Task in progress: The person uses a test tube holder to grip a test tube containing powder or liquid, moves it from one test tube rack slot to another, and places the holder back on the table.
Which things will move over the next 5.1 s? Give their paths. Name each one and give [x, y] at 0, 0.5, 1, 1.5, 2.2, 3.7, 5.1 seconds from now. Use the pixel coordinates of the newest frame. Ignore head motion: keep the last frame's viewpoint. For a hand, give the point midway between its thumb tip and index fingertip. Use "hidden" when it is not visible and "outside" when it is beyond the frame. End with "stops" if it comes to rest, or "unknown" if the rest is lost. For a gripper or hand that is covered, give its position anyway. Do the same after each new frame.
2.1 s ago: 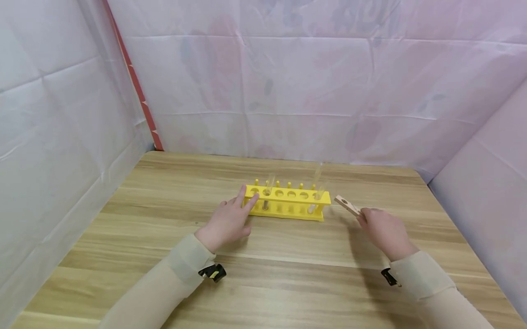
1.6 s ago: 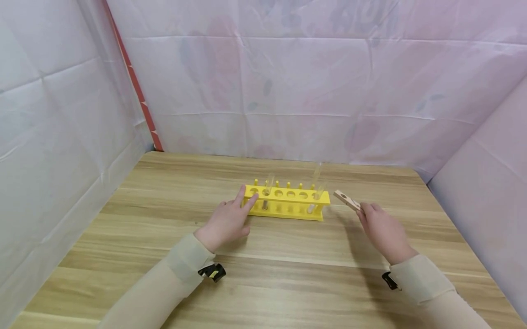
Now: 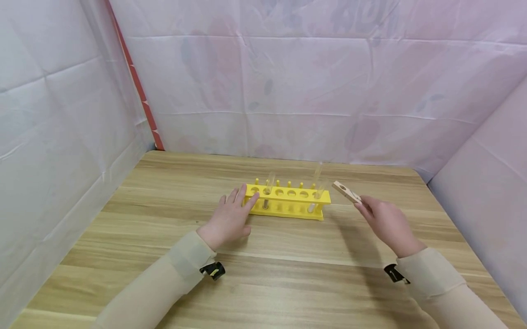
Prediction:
wooden test tube holder: [351, 196] [352, 193] [352, 190] [352, 187] [349, 186] [342, 184] [334, 183]
right hand: [369, 209] [369, 209] [370, 206] [370, 205] [369, 204] [362, 201] [353, 198]

